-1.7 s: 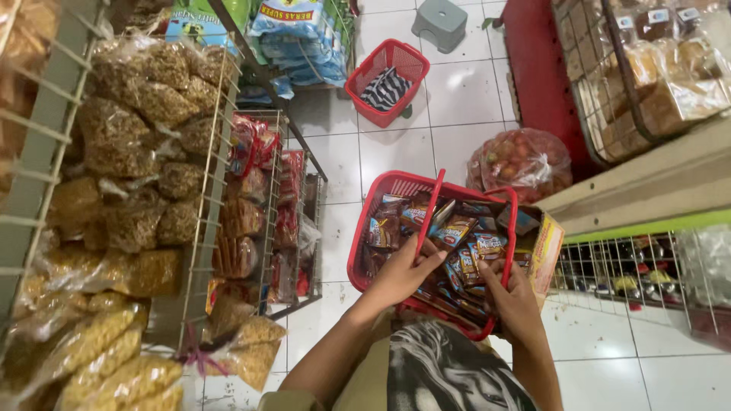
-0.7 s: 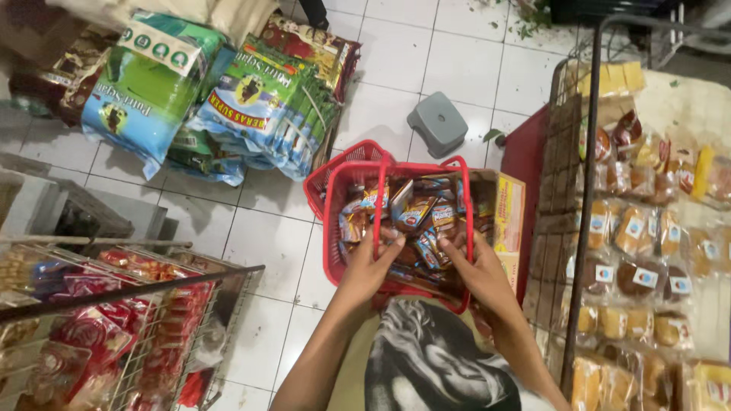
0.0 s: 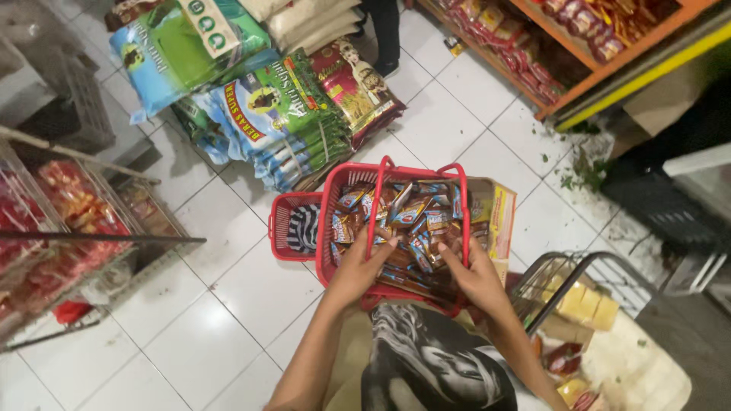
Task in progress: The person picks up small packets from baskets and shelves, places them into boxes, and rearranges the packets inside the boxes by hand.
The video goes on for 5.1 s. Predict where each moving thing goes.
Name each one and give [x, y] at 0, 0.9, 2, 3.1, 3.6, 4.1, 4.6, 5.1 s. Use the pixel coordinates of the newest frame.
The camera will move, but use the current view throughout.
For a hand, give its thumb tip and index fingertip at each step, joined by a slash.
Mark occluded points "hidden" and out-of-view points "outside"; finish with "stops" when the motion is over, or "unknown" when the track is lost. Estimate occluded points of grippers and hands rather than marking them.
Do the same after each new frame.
red plastic basket of snack packets: [394, 236] [353, 194] [411, 202] [352, 341] [339, 312] [356, 375] [350, 369] [317, 296]
open cardboard box with yellow print: [451, 236] [394, 163] [405, 155] [326, 303] [314, 276] [336, 333] [330, 326] [301, 269]
left hand: [395, 241]/[391, 238] [355, 204]/[354, 204] [421, 188]/[416, 191] [362, 344]/[360, 341] [356, 304]/[355, 306] [378, 388]/[371, 382] [374, 375]/[367, 369] [328, 306]/[324, 302]
right hand: [445, 244]/[452, 250] [392, 180]/[397, 180] [415, 164]/[411, 160] [337, 291]/[343, 277] [326, 268]/[327, 260] [343, 318]/[347, 308] [338, 314]/[344, 302] [298, 261]/[305, 257]

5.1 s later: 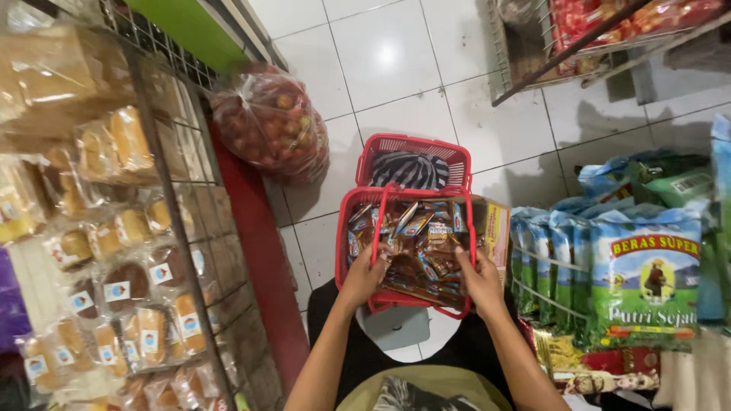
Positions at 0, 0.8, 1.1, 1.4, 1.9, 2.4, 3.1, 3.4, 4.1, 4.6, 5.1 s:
red plastic basket of snack packets: [404, 249] [418, 198] [423, 194] [429, 191] [418, 252] [397, 266] [401, 236] [402, 237] [395, 242] stops
open cardboard box with yellow print: [448, 249] [442, 192] [446, 187] [456, 182] [448, 234] [418, 250] [419, 225] [422, 221] [406, 226] [383, 234] [388, 227]
left hand: [386, 256]/[392, 252] [395, 198]/[399, 197] [403, 185]/[406, 185] [408, 187]/[412, 186] [385, 242]/[392, 238] [382, 247]/[386, 245] [359, 224]/[355, 221] [361, 228]/[354, 211] [399, 233]/[397, 229] [382, 239]/[376, 226] [399, 253]/[394, 237]
right hand: [458, 250]/[458, 259] [462, 192]/[464, 198] [471, 180]/[470, 188] [472, 182]/[470, 188] [478, 237]/[477, 248] [429, 234]/[432, 242] [449, 220]/[455, 214] [453, 215]/[459, 206] [431, 231]/[437, 217] [395, 233]/[401, 217] [401, 211]/[404, 199]

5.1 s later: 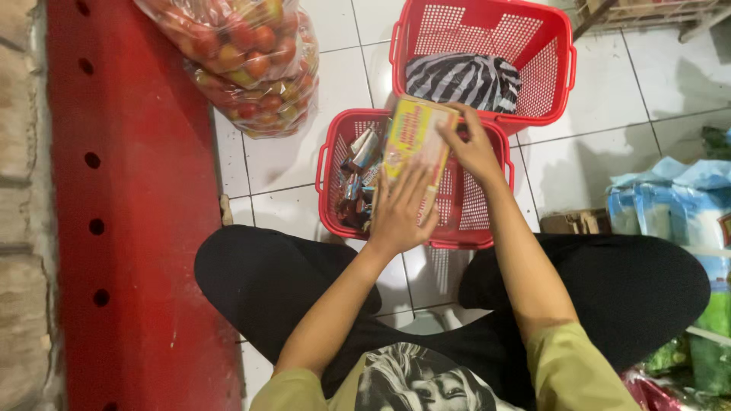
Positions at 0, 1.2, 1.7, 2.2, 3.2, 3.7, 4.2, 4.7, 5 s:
red plastic basket of snack packets: [413, 179] [413, 179] [413, 179] [413, 179] [413, 179] [413, 179] [434, 184] [374, 141] [361, 138]
open cardboard box with yellow print: [413, 158] [424, 173] [430, 168] [429, 119] [464, 119] [547, 78] [519, 97] [585, 81] [604, 73]
left hand: [433, 207]/[428, 167] [409, 184]/[361, 167] [405, 186]/[363, 167] [346, 138]/[321, 121] [422, 198]/[450, 189] [439, 239]/[435, 210] [440, 265]/[440, 255] [352, 213]/[355, 207] [441, 200]/[443, 170]
right hand: [441, 128]/[447, 111] [457, 116]/[460, 109] [460, 122]/[472, 94] [544, 125]/[545, 111] [551, 155]/[536, 164] [607, 139]/[602, 132] [591, 133]/[588, 123] [631, 141]/[630, 133] [609, 142]/[606, 135]

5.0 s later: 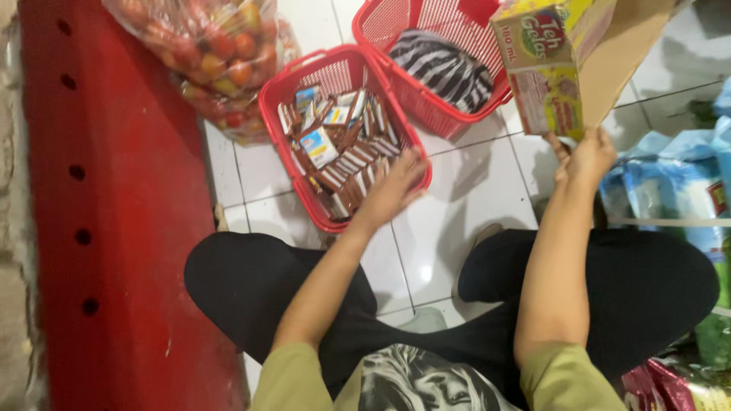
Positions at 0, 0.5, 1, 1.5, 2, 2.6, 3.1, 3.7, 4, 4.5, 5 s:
red plastic basket of snack packets: [343, 137] [331, 146] [537, 98] stops
red plastic basket with striped bag: [434, 59] [434, 59] [434, 59] [437, 46] [445, 66] [458, 73] [519, 97] [539, 143] [550, 92] [363, 81] [372, 130]
open cardboard box with yellow print: [577, 55] [608, 42] [605, 42] [624, 18] [580, 32] [608, 23] [627, 7] [574, 43] [656, 5] [500, 8] [456, 39]
left hand: [425, 193]/[425, 162] [435, 187]/[421, 189] [436, 151]/[439, 112] [442, 106]/[452, 93] [434, 123]/[409, 91] [462, 127]/[419, 110] [456, 155]/[427, 119] [468, 158]/[444, 110] [474, 142]/[449, 87] [353, 167]/[309, 143] [406, 208]/[392, 193]
right hand: [589, 123]/[586, 116] [616, 137]/[613, 127] [629, 127]/[629, 115] [639, 119]/[639, 106] [601, 122]/[601, 110] [621, 122]/[625, 109] [678, 95]/[688, 72] [698, 121]/[708, 94] outside [562, 83]/[559, 80] [506, 92]/[506, 99]

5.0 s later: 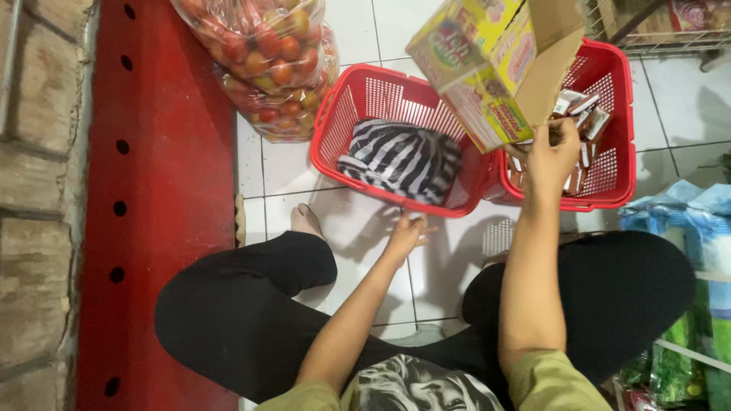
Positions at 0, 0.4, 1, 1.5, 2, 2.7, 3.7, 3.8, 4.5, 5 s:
red plastic basket with striped bag: [402, 140] [410, 132] [413, 129] [414, 128] [417, 139] [409, 141] stops
open cardboard box with yellow print: [497, 63] [418, 98] [405, 105] [407, 98] [405, 107] [434, 98] [429, 123] [427, 122] [425, 129] [433, 124]
left hand: [423, 220]/[411, 204] [309, 183]/[303, 173] [316, 146]/[318, 160] [323, 125]/[318, 141] [317, 138]/[321, 144] [374, 107]/[373, 84] [408, 175]/[412, 115] [407, 177]/[411, 118] [407, 185]/[412, 126] [418, 167]/[430, 134]
right hand: [540, 119]/[539, 126] [487, 164]/[493, 165] [461, 136]/[473, 116] [460, 115]/[468, 93] [456, 117]/[459, 105] [483, 127]/[491, 108] [437, 172]/[437, 142] [437, 174]/[436, 143] [437, 181]/[435, 122] [485, 128]/[508, 76]

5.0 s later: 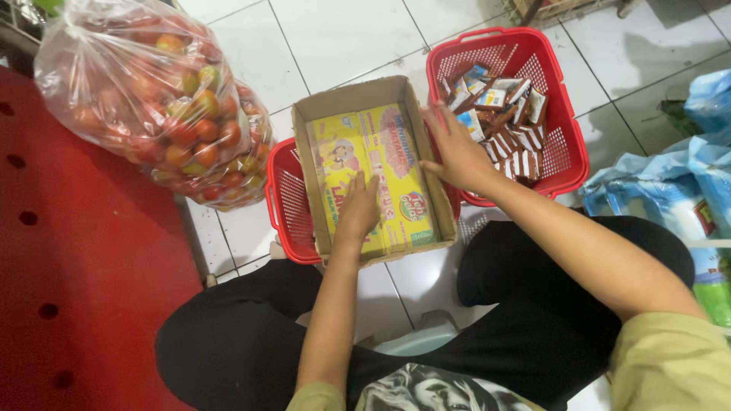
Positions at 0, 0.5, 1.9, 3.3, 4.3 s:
small bunch of brown and blue snack packets: [469, 126] [469, 126] [475, 109] [470, 126] [340, 121]
left hand: [375, 207]/[376, 172] [398, 203]/[382, 172] [474, 131]/[471, 104] [463, 132]/[465, 115] [297, 98]/[314, 98]
right hand: [422, 167]/[429, 110] [423, 166]/[431, 149] [477, 125]/[483, 114] [498, 143]/[499, 136] [405, 138]/[381, 136]

